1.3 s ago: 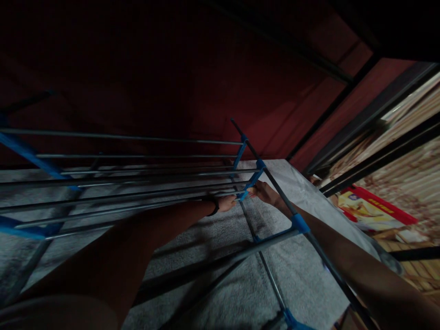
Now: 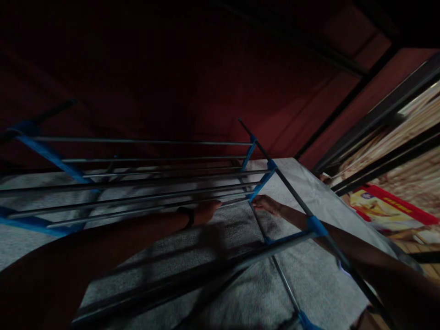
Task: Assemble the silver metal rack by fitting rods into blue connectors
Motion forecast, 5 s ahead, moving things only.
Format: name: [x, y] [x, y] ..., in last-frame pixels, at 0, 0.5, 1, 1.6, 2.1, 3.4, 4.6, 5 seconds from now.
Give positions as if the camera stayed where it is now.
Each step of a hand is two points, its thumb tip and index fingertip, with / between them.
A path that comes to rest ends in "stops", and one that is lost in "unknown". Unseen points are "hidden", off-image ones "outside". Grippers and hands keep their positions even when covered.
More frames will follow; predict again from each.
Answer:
silver metal rack with blue connectors: [172, 191] [176, 230] stops
silver metal rod: [206, 303] [206, 303] outside outside outside outside outside outside
right hand: [255, 205]/[252, 204] [301, 222]/[293, 212] outside [275, 258]/[269, 241] [274, 257]/[268, 241] [273, 259]/[271, 243] [237, 317]/[225, 299] [160, 328]/[139, 317]

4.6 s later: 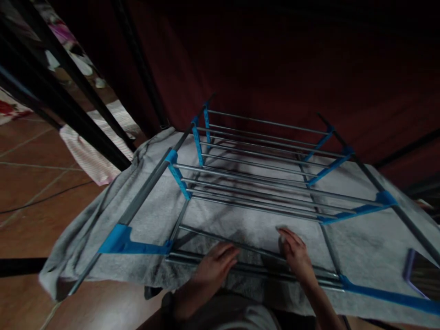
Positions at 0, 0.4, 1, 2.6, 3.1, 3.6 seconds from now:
silver metal rack with blue connectors: [258, 179] [258, 179] [258, 182] [260, 188] stops
left hand: [231, 260]/[241, 251] [129, 265]/[142, 255] [186, 201]/[191, 199] unknown
right hand: [285, 244]/[277, 232] [242, 219]/[233, 209] [217, 205]/[210, 200] stops

